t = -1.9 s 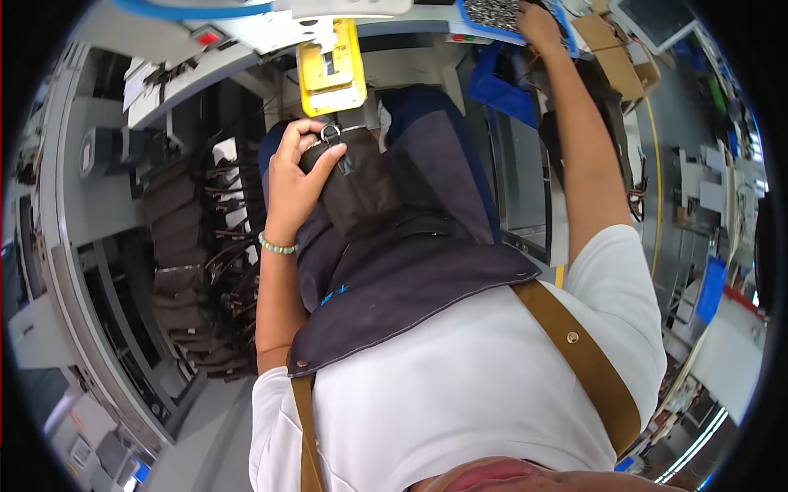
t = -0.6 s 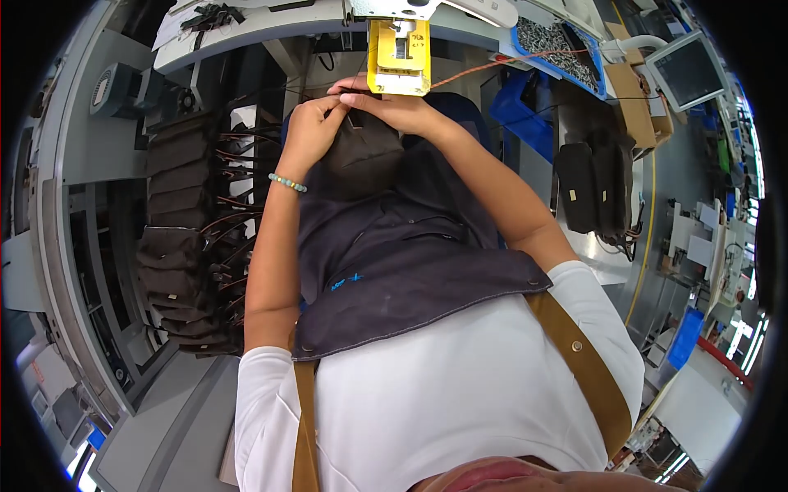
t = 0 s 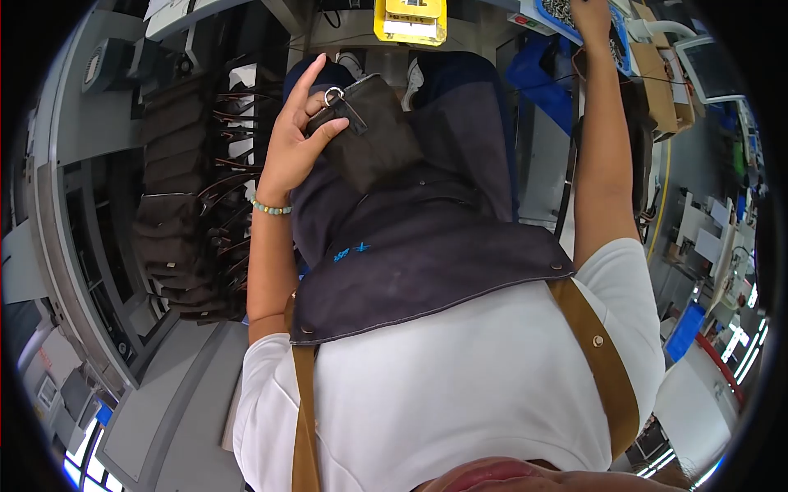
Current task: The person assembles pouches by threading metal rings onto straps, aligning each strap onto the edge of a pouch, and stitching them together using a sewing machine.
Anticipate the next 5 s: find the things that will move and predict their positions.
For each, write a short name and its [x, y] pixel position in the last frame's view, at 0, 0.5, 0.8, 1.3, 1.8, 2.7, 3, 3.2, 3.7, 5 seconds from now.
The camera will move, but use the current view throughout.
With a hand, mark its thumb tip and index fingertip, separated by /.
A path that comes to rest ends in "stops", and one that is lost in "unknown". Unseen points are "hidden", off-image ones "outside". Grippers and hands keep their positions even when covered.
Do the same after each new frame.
dark brown pouch with ring tab: [369, 133] [375, 137] [383, 142] [387, 167] [397, 161] [398, 162] [396, 162] [393, 163] [391, 164] [405, 171]
left hand: [349, 122]/[325, 60] [344, 115]/[326, 65] [349, 118]/[337, 66] [355, 132]/[349, 77] [379, 144]/[367, 71] [379, 132]/[367, 69] [376, 130]/[359, 67] [372, 129]/[352, 69] [371, 128]/[352, 71] [390, 127]/[388, 127]
right hand: outside [559, 7]/[561, 0] [427, 63]/[409, 60] [378, 135]/[375, 131] [397, 120]/[386, 120] [398, 123]/[388, 120] [394, 127]/[385, 123] [386, 132]/[377, 122] [388, 131]/[380, 123] [403, 132]/[402, 123]

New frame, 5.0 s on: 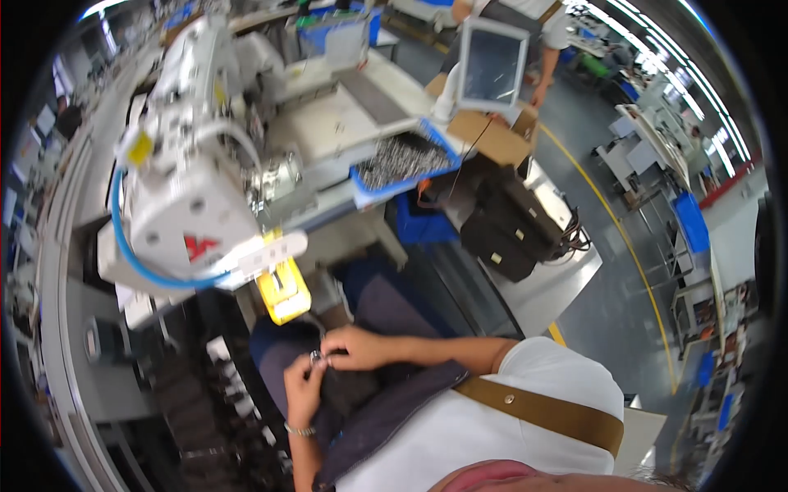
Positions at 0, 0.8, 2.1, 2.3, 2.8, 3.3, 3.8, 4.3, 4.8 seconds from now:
dark brown pouch with ring tab: [348, 385] [361, 388] [385, 357] [388, 356] [387, 356] [390, 352] [377, 352] [339, 371] [295, 366]
left hand: [323, 364]/[323, 363] [336, 364]/[333, 369] [375, 332]/[367, 337] [379, 330]/[371, 335] [378, 330]/[369, 335] [385, 331]/[370, 343] [356, 342]/[352, 351] [292, 363]/[292, 338] [327, 379]/[287, 367]
right hand: [330, 364]/[327, 358] [350, 370]/[347, 365] [385, 344]/[374, 337] [386, 342]/[376, 336] [385, 341]/[374, 335] [438, 104]/[441, 56] [378, 298]/[361, 284] [337, 351]/[328, 348] [291, 331]/[282, 336]

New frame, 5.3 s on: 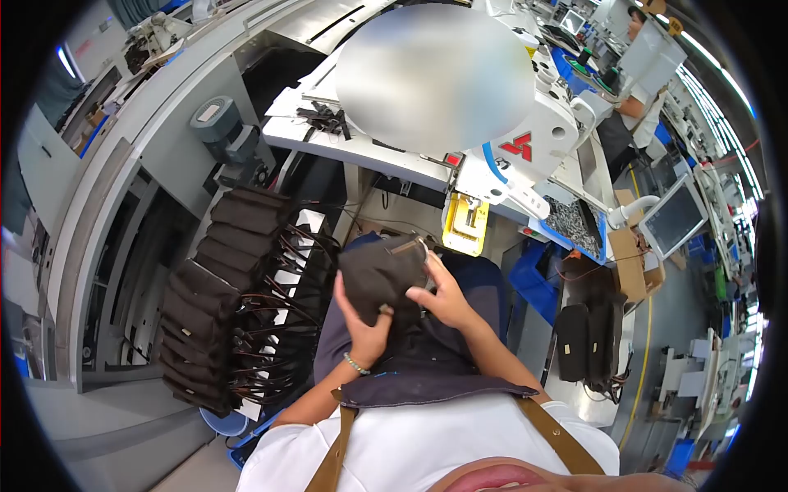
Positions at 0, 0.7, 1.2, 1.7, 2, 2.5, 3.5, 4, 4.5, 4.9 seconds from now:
dark brown pouch with ring tab: [383, 276] [283, 286] hidden hidden hidden hidden hidden hidden hidden hidden
dark brown zippered pouch: [573, 343] [573, 343] [573, 343] [573, 343] [573, 343] [573, 343] [602, 352] [408, 349] [386, 291] [413, 341]
left hand: [389, 308]/[344, 275] [262, 296]/[222, 278] unknown
right hand: [407, 294]/[413, 248] [363, 224]/[347, 214] unknown

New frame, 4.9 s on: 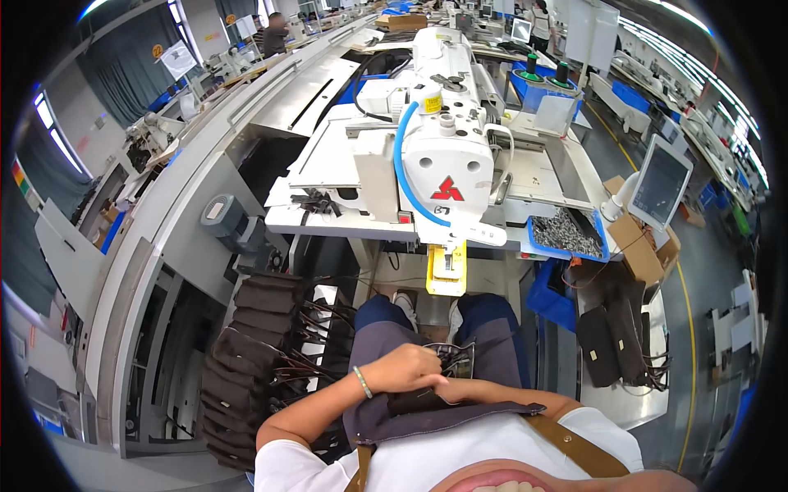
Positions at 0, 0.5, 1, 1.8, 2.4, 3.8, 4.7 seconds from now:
dark brown zippered pouch: [428, 384] [433, 389] [473, 360] [463, 365] [427, 390] [435, 380] [437, 386]
left hand: [446, 386]/[429, 376] [468, 385]/[450, 369] [462, 318]/[453, 331] [440, 326]/[443, 335] [461, 339]/[449, 354] [467, 329]/[471, 334] [461, 333]/[466, 346]
right hand: [418, 406]/[416, 408] [414, 383]/[411, 387] [500, 334]/[503, 331] [491, 308]/[487, 318] [562, 235]/[562, 230] [594, 228]/[595, 235] [505, 300]/[496, 294]

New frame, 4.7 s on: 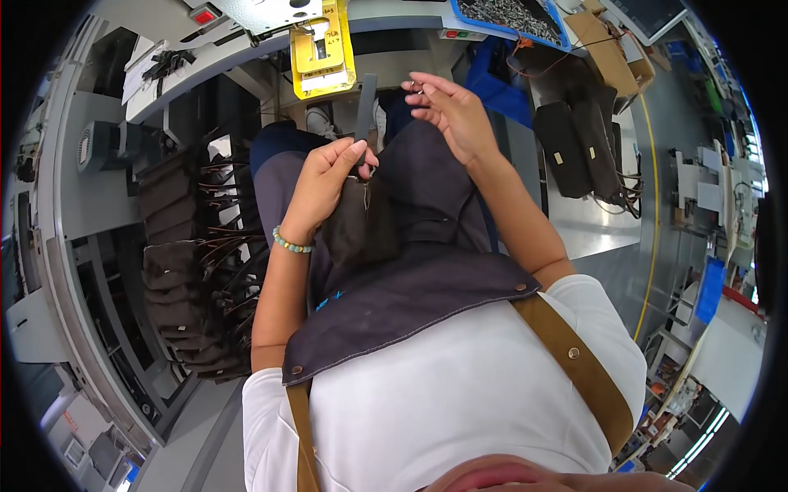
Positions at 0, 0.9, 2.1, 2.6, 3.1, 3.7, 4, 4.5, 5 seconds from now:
dark brown zippered pouch: [361, 219] [361, 208] [363, 208] [359, 206] [310, 168] [303, 157] [338, 191] [349, 181] [354, 176]
short black strap: [366, 108] [376, 111] [374, 109] [365, 116] [347, 89] [324, 56] [312, 40] stops
left hand: [364, 143]/[378, 161] [349, 136]/[350, 118] [351, 139]/[351, 121] [347, 140]/[345, 119] [284, 95]/[263, 74] [278, 89]/[278, 82] [334, 136]/[308, 102] [346, 104]/[318, 70] [351, 105]/[312, 65]
right hand: [426, 84]/[410, 78] [443, 79]/[426, 55] [428, 88]/[424, 58] [389, 98]/[368, 92] outside outside outside [328, 5]/outside [330, 12]/[313, 3]

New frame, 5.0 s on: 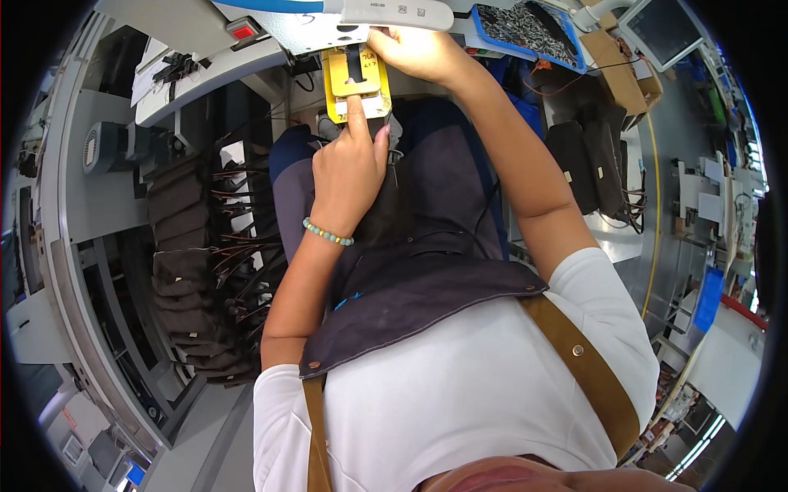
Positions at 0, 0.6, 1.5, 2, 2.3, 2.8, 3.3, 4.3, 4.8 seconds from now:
dark brown zippered pouch: [387, 203] [378, 201] [374, 212] [402, 215] [432, 223] [425, 209] [396, 222] [395, 219] [381, 189]
left hand: [384, 131]/[347, 88] [377, 127]/[351, 83] [348, 140]/[350, 132] [364, 150]/[373, 146] [404, 215]/[425, 204] [375, 175]/[382, 180] [386, 199]/[381, 194] [381, 213]/[366, 200] [354, 173]/[350, 163]
right hand: [368, 33]/[350, 21] [374, 30]/[358, 17] [404, 119]/[378, 100] [409, 158]/[413, 165] [399, 174]/[422, 174] [416, 151]/[443, 160] [406, 182]/[419, 184] [408, 191]/[417, 188] [405, 134]/[421, 146]

